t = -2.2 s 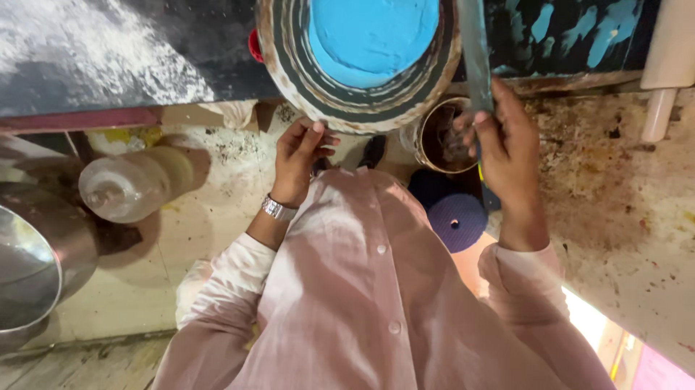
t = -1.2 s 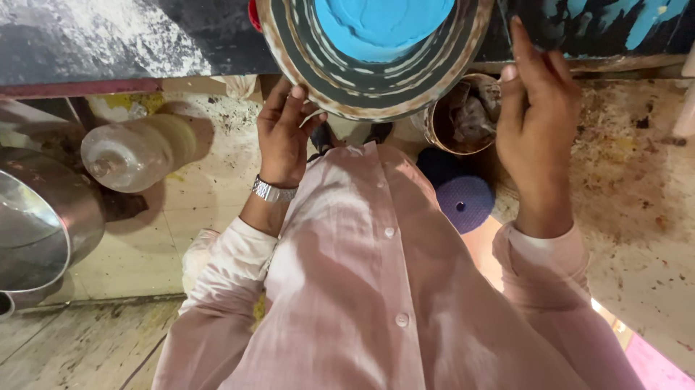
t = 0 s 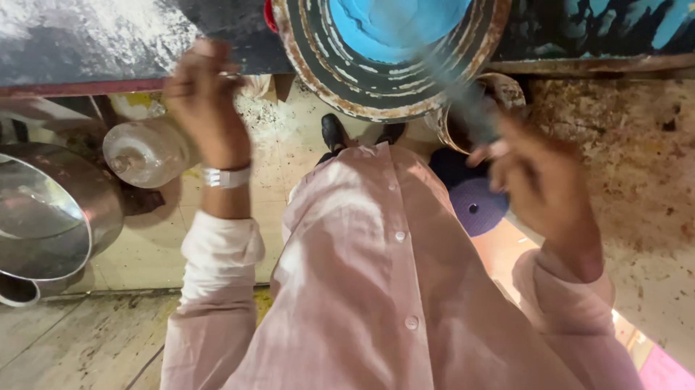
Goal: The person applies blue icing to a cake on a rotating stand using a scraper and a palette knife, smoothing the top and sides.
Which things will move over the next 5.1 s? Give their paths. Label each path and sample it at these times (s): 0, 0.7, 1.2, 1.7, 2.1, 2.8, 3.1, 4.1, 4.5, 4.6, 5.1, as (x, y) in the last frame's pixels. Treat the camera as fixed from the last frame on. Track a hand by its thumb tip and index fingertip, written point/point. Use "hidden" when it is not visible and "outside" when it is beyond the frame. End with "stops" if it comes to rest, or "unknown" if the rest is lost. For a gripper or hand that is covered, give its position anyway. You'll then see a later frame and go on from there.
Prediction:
long palette knife with yellow-banded handle: (445, 74) (509, 16) (501, 15) (486, 16) (467, 21) (583, 24) (694, 7) (657, 26) (650, 34) (656, 19) (622, 20)
round cake turntable with blue iced cake: (391, 13) (387, 13) (382, 16) (383, 17) (386, 18) outside stops
left hand: (222, 59)/(230, 59) (328, 100)/(339, 99) (327, 101)/(339, 102) (330, 100)/(341, 101) (331, 98)/(342, 100) (449, 191)/(446, 128) (496, 156)/(495, 139) (480, 141)/(465, 149) (475, 148)/(465, 146) (476, 147)/(464, 142) (361, 119)/(367, 131)
right hand: (499, 150)/(488, 107) (519, 66)/(522, 9) (513, 67)/(515, 7) (503, 75)/(501, 17) (487, 88)/(481, 35) (572, 57)/(546, 66) (663, 53)/(625, 57) (654, 50)/(685, 13) (560, 93)/(589, 59) (557, 98)/(594, 62) (556, 75)/(566, 51)

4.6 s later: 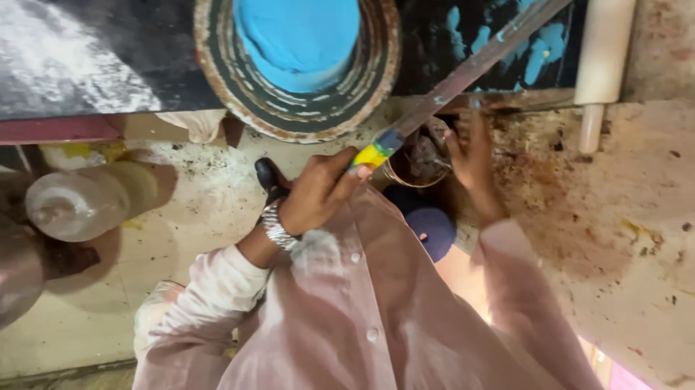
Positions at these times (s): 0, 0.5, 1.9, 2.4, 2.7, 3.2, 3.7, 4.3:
long palette knife with yellow-banded handle: (472, 67) (464, 70) (342, 52) (288, 75) (393, 55) (500, 84) (488, 42) (476, 62)
round cake turntable with blue iced cake: (298, 43) (298, 43) (287, 55) (285, 53) (286, 38) stops
left hand: (369, 169)/(364, 167) (282, 156)/(291, 168) (229, 130)/(240, 134) (223, 130)/(231, 124) (321, 181)/(303, 131) (363, 182)/(350, 164) (338, 171)/(330, 151) (353, 168)/(341, 148)
right hand: (450, 132)/(471, 103) (430, 111)/(434, 93) (362, 105)/(358, 68) (330, 141)/(320, 105) (372, 104)/(361, 107) (595, 16)/outside (500, 84)/(509, 51) (453, 114)/(453, 91)

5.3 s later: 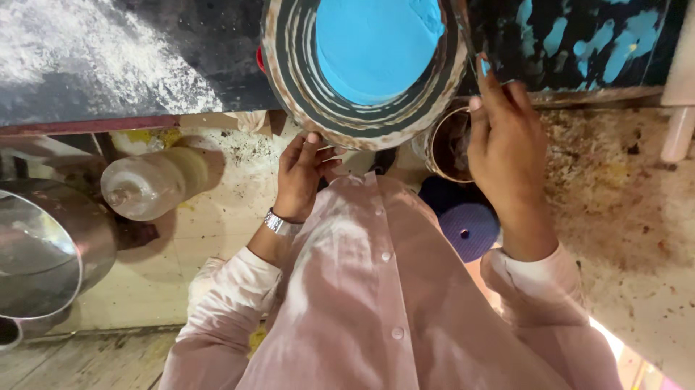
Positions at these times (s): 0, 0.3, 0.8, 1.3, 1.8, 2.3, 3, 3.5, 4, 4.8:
long palette knife with yellow-banded handle: (467, 38) (458, 48) (441, 60) (401, 65) (484, 77) (588, 107) (587, 74) (565, 59) (456, 39) (408, 50)
left hand: (312, 135)/(323, 134) (314, 135)/(326, 136) (319, 136)/(330, 141) (321, 137)/(333, 135) (414, 190)/(407, 158) (438, 199)/(436, 174) (428, 184)/(420, 164) (356, 151)/(363, 157) (285, 122)/(296, 127) (298, 129)/(312, 133)
right hand: (478, 98)/(483, 58) (470, 112)/(474, 68) (454, 121)/(456, 78) (435, 144)/(432, 100) (468, 122)/(455, 129) (655, 106)/(688, 83) (495, 135)/(517, 111) (530, 108)/(527, 100) (462, 91)/(462, 48) (433, 116)/(433, 78)

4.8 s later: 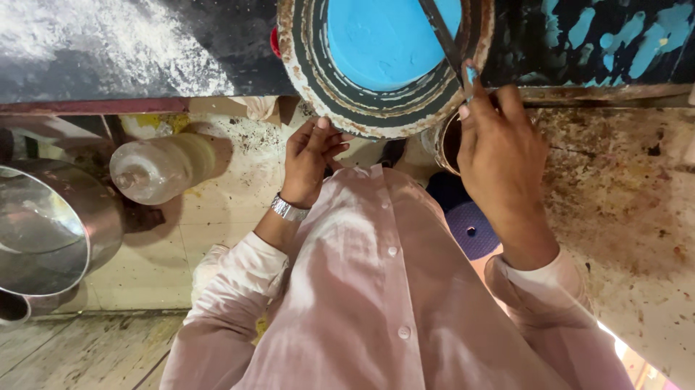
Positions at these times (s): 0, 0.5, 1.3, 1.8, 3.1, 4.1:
long palette knife with yellow-banded handle: (447, 43) (387, 65) (654, 132) (655, 57) (493, 26) (439, 50)
left hand: (321, 121)/(334, 125) (321, 122)/(335, 124) (443, 201)/(445, 174) (462, 185)/(456, 137) (307, 115)/(320, 108) (315, 117)/(326, 113)
right hand: (469, 113)/(471, 74) (430, 151)/(422, 108) outside (571, 118)/(560, 81) (510, 88)/(511, 54) (470, 121)/(468, 82)

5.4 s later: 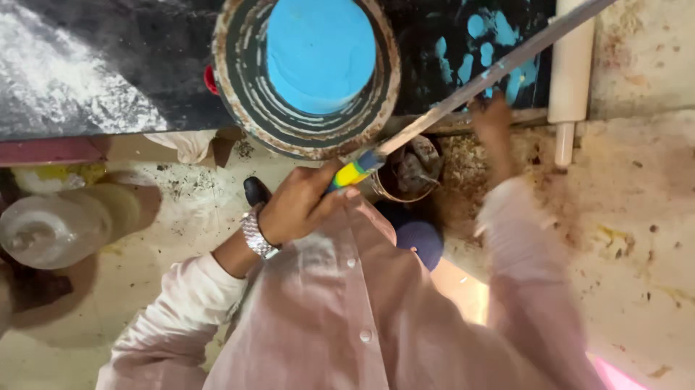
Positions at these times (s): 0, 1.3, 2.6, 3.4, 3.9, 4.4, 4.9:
long palette knife with yellow-banded handle: (476, 87) (377, 68) (328, 99) (485, 72) (456, 64) (457, 66) (453, 101)
round cake turntable with blue iced cake: (307, 67) (295, 83) (311, 66) stops
left hand: (352, 197)/(350, 167) (234, 151)/(249, 154) (285, 183)/(274, 162) (362, 185)/(355, 177) (368, 168)/(365, 158) (368, 167)/(364, 153) (352, 183)/(357, 176)
right hand: (473, 97)/(480, 90) (398, 111)/(390, 82) (335, 169)/(338, 147) (495, 78)/(497, 82) (540, 71)/(538, 74) (431, 109)/(433, 96) (441, 121)/(439, 99)

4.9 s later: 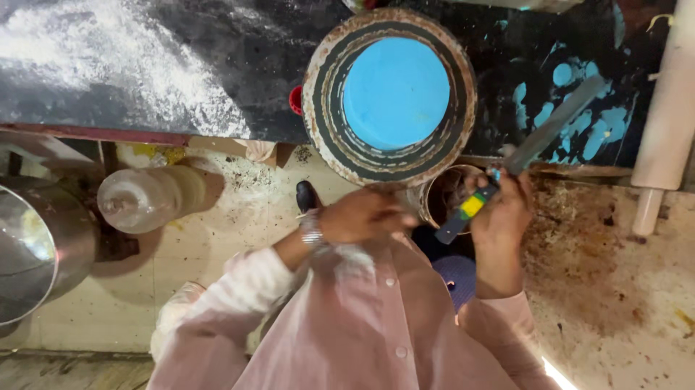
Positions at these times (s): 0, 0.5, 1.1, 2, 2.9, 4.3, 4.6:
long palette knife with yellow-banded handle: (527, 152) (472, 90) (454, 101) (399, 118) (597, 198) (493, 104) (486, 106)
round cake turntable with blue iced cake: (389, 100) (386, 108) (387, 109) (386, 107) (404, 107) (388, 109) (387, 110)
left hand: (405, 220)/(410, 211) (299, 146)/(308, 146) (312, 161)/(322, 165) (318, 165)/(327, 165) (436, 236)/(433, 218) (302, 148)/(310, 150) (312, 158)/(321, 159)
right hand: (510, 171)/(512, 147) (488, 143)/(491, 120) (470, 155)/(472, 129) (431, 182)/(428, 148) (607, 139)/(598, 138) (493, 149)/(503, 127) (490, 149)/(497, 126)

